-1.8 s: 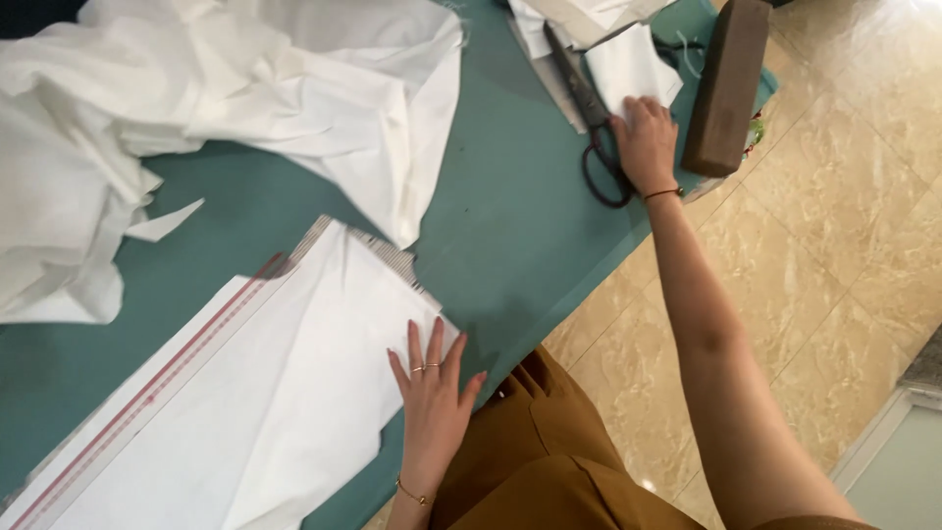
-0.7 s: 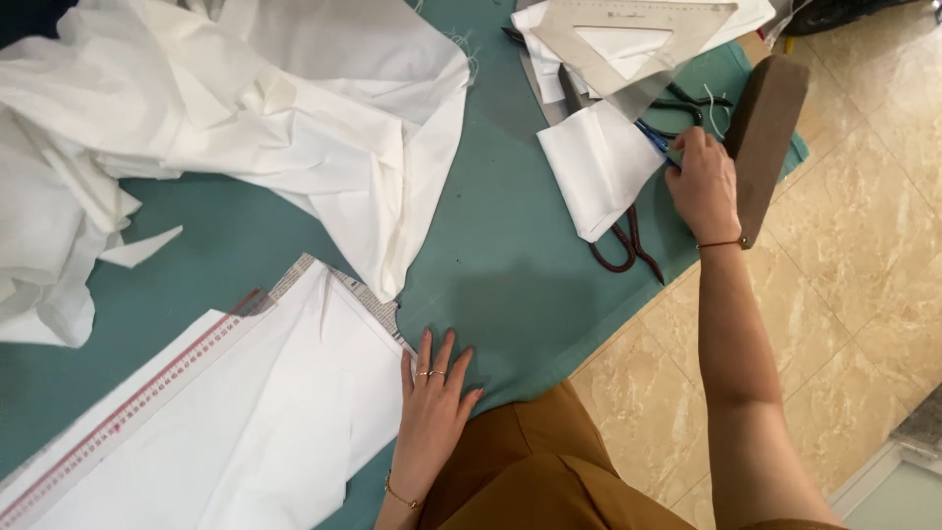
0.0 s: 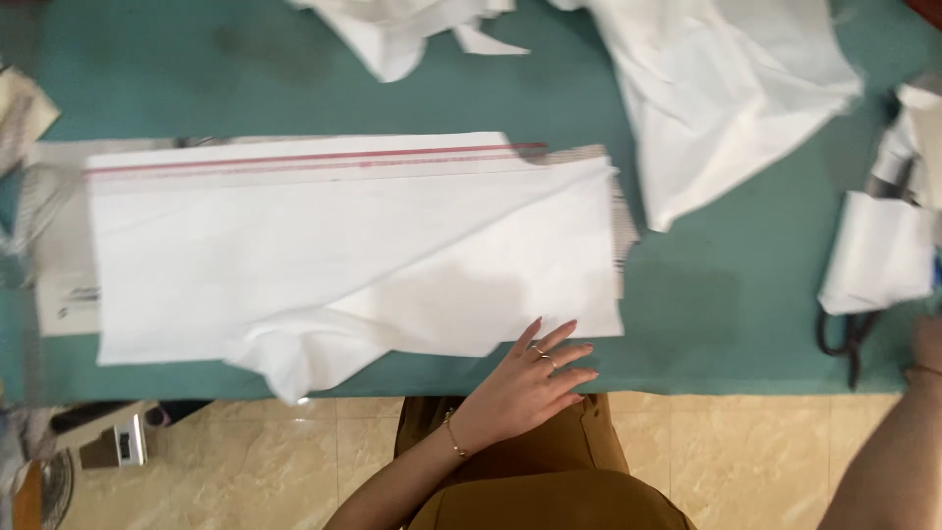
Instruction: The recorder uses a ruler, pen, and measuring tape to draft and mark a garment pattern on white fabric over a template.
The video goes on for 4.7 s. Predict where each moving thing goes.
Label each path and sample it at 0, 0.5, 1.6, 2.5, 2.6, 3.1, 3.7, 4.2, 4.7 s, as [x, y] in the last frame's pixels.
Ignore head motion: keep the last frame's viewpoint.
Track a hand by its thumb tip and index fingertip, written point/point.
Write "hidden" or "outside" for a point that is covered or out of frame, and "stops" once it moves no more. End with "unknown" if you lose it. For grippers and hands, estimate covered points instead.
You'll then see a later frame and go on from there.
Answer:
blue pen: [846, 248] [586, 125] [106, 151] [261, 139] [291, 136] [419, 128] [515, 90] [473, 127] [497, 132]
clear ruler with red markings: [312, 162] [312, 162] [312, 171] [316, 160] [322, 158] [344, 163] stops
left hand: [578, 404]/[587, 373] [264, 258]/[234, 228] [257, 221]/[215, 191] [305, 207]/[265, 169] [326, 207]/[288, 167] [422, 210]/[396, 161] [432, 216]/[411, 161] [439, 216]/[417, 163] [438, 214]/[420, 164]
right hand: [883, 280]/[887, 275] [551, 145]/[547, 144] [77, 158]/[83, 157] [235, 144]/[244, 146] [265, 140]/[275, 145] [396, 136]/[402, 139] [492, 96]/[488, 97] [454, 129]/[451, 129] [480, 134]/[479, 135]

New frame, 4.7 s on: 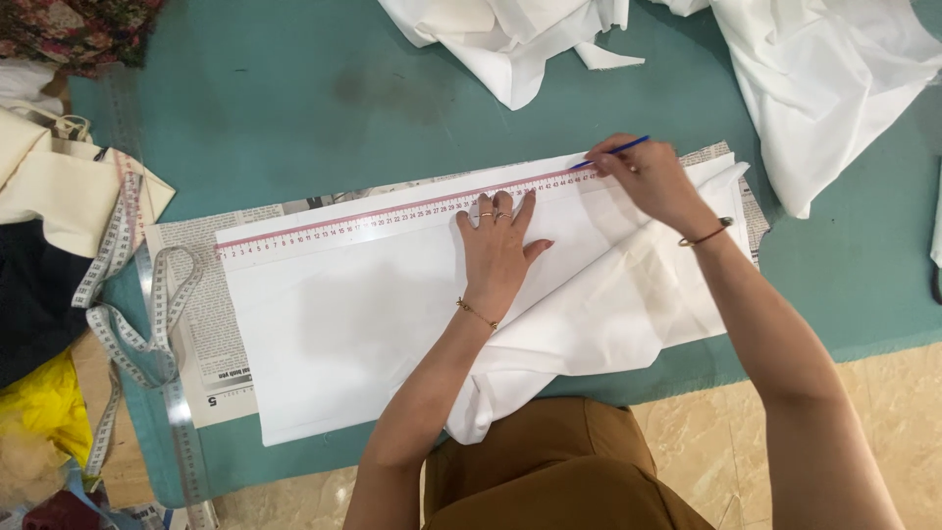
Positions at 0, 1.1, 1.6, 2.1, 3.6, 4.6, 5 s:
blue pen: [609, 153] [675, 122] [578, 202] [545, 96] [797, 217] [780, 352] [758, 431]
clear ruler with red markings: [449, 205] [447, 205] [454, 238] [415, 106] [480, 113] [685, 185] [764, 248]
creased white fabric panel: [596, 312] [596, 312] [596, 312] [596, 312] [530, 358] [499, 379] [521, 366]
left hand: [548, 244]/[525, 194] [540, 236]/[518, 191] [501, 230]/[491, 216] [470, 364]/[446, 326] [639, 333]/[651, 343] [610, 280]/[606, 249] [725, 271]/[725, 215]
right hand: [601, 159]/[594, 159] [658, 135]/[649, 137] [569, 208]/[580, 196] [543, 129]/[547, 98] [780, 235]/[799, 212] [760, 341]/[765, 342] [751, 422]/[751, 430]

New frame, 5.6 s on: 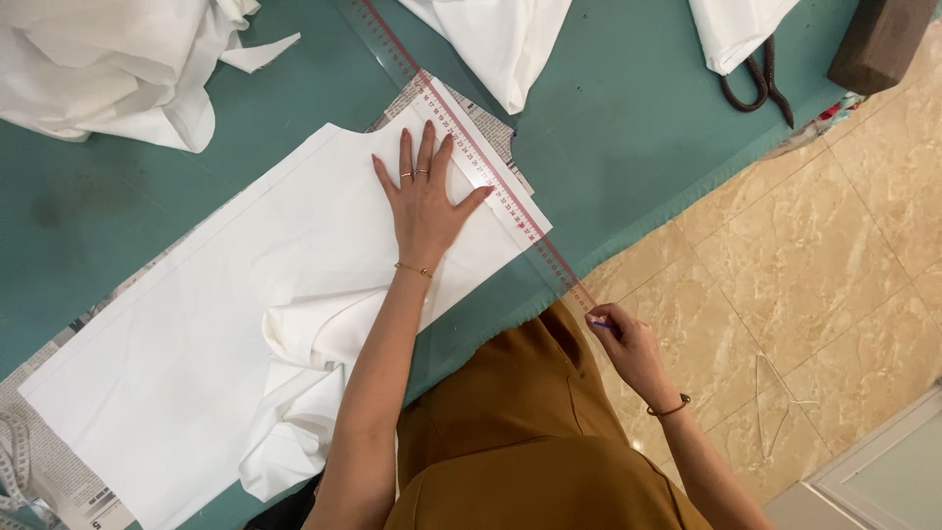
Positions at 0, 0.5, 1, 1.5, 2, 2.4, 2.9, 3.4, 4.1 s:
blue pen: [602, 321] [622, 288] [621, 220] [570, 203] [567, 201] [563, 200] [529, 186] [423, 48] [603, 258]
clear ruler with red markings: [474, 162] [482, 178] stops
right hand: [593, 319]/[595, 314] [615, 296]/[615, 286] [618, 211]/[606, 214] [563, 199]/[558, 205] [557, 195]/[555, 203] [554, 194]/[553, 201] [518, 181]/[525, 187] [415, 47]/[421, 54] [588, 258]/[581, 256]

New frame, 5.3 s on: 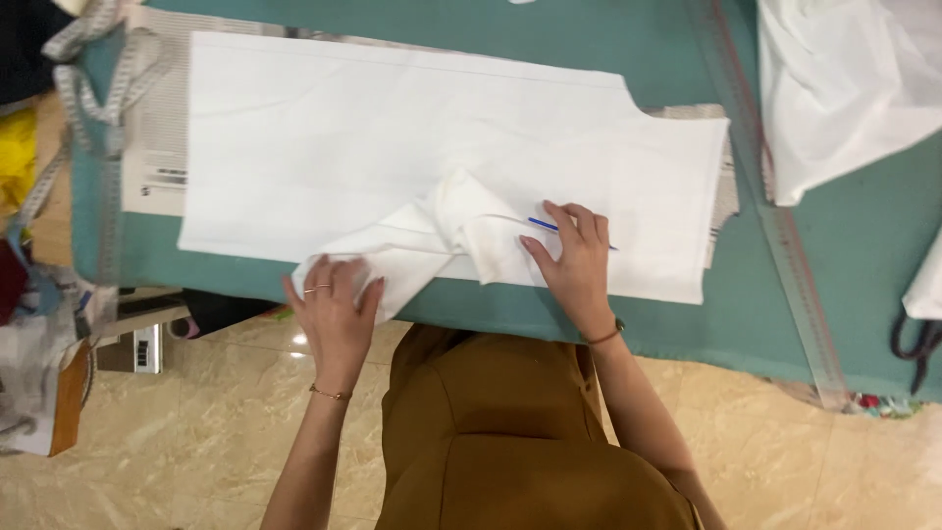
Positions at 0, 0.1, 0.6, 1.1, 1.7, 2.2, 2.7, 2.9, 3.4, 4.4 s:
blue pen: [567, 231] [548, 226] [770, 249] [762, 148] [713, 218] [707, 219] [706, 279] [713, 279] [755, 300] [761, 274]
creased white fabric panel: [434, 238] [433, 239] [499, 231] [451, 158] [453, 161] [457, 180] [453, 176] [455, 173] [456, 183] [490, 150]
smooth white fabric panel: [434, 147] [434, 147] [434, 147] [434, 147] [434, 147] [434, 147] [434, 147] [434, 147] [218, 72] [284, 4]
left hand: [382, 281]/[354, 257] [373, 288]/[351, 276] [234, 241]/[242, 235] [152, 14]/[167, 19] [174, 99]/[183, 95] [193, 170]/[173, 161] [195, 171]/[153, 164] [198, 170]/[166, 167] [142, 143]/[169, 137] [220, 129]/[202, 102]
right hand: [532, 239]/[550, 212] [521, 229]/[528, 214] [734, 215]/[735, 219] [747, 144]/[755, 152] [685, 209]/[700, 219] [688, 210]/[706, 217] [673, 268]/[704, 279] [683, 270]/[694, 287] [740, 268]/[753, 267] [732, 267]/[746, 256]

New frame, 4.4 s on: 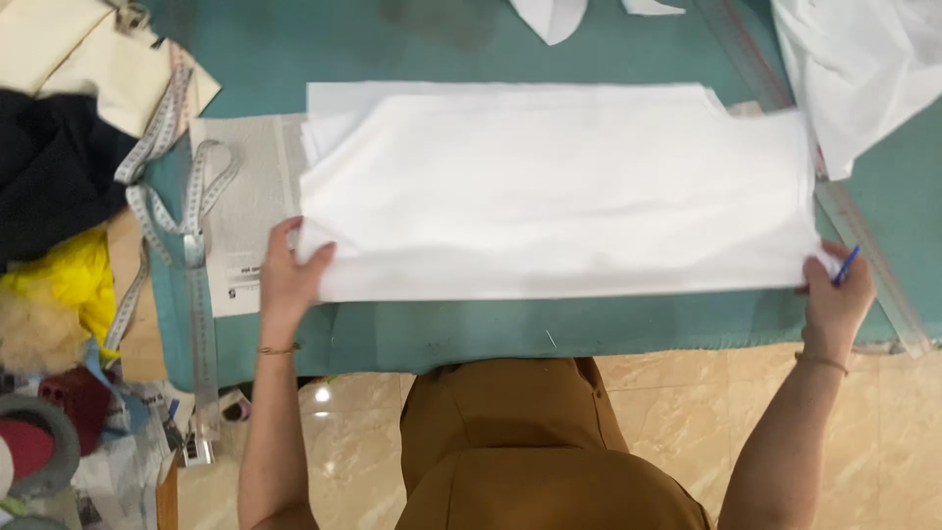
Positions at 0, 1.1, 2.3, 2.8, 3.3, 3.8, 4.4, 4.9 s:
blue pen: [845, 266] [840, 295] [607, 231] [867, 254] [864, 269] [611, 174] [659, 172] [679, 180]
clear ruler with red markings: [817, 177] [817, 177] [817, 177] [801, 183] [879, 194] [499, 178] [491, 168] [484, 167]
creased white fabric panel: [559, 199] [561, 224] [489, 215] [534, 243] stops
smooth white fabric panel: [346, 106] [428, 119] [426, 111] [416, 121] [406, 131] [398, 140] stops
left hand: [328, 241]/[301, 217] [362, 161]/[345, 142] [361, 249]/[344, 256] [472, 225]/[453, 179] [322, 187]/[279, 161] [381, 196]/[335, 172] [384, 178]/[339, 158] [381, 176]/[333, 160]
right hand: [813, 264]/[825, 252] [803, 293]/[822, 285] [592, 233]/[590, 221] [838, 267]/[872, 259] [827, 252]/[865, 235] [570, 203]/[571, 166] [606, 186]/[621, 158] [629, 184]/[646, 157]

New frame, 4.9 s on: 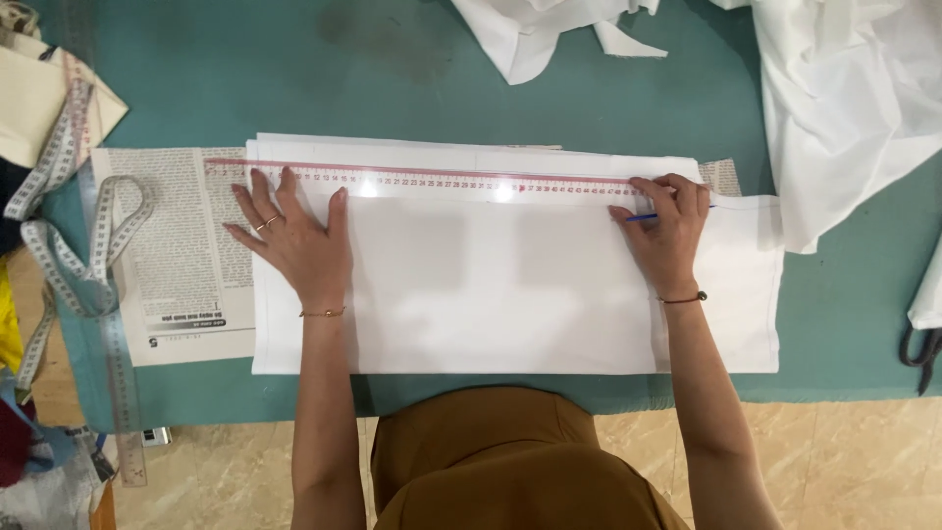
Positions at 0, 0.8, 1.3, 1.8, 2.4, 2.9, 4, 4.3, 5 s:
blue pen: [665, 213] [663, 217] [626, 189] [334, 165] [296, 165] [524, 189] [779, 256] [857, 333] [806, 370]
clear ruler with red markings: [459, 180] [459, 185] [460, 186] [459, 194] [461, 196] [461, 195] [588, 188] [799, 222] [853, 252]
creased white fabric panel: [508, 265] [508, 265] [508, 265] [508, 265] [508, 265] [508, 265] [521, 259] [501, 265] [630, 253]
left hand: [342, 191]/[286, 171] [342, 196]/[286, 177] [358, 191]/[289, 182] [413, 215]/[371, 192] [457, 265]/[414, 206] [454, 270]/[414, 196] [316, 290]/[247, 276] [288, 293]/[260, 283] [534, 302]/[534, 264]
right hand: [613, 211]/[633, 186] [614, 213]/[635, 195] [628, 182]/[607, 169] [334, 163]/[326, 163] [291, 168]/[290, 171] [514, 196]/[510, 191] [677, 243]/[698, 247] [801, 275]/[814, 285] [764, 319]/[798, 320]

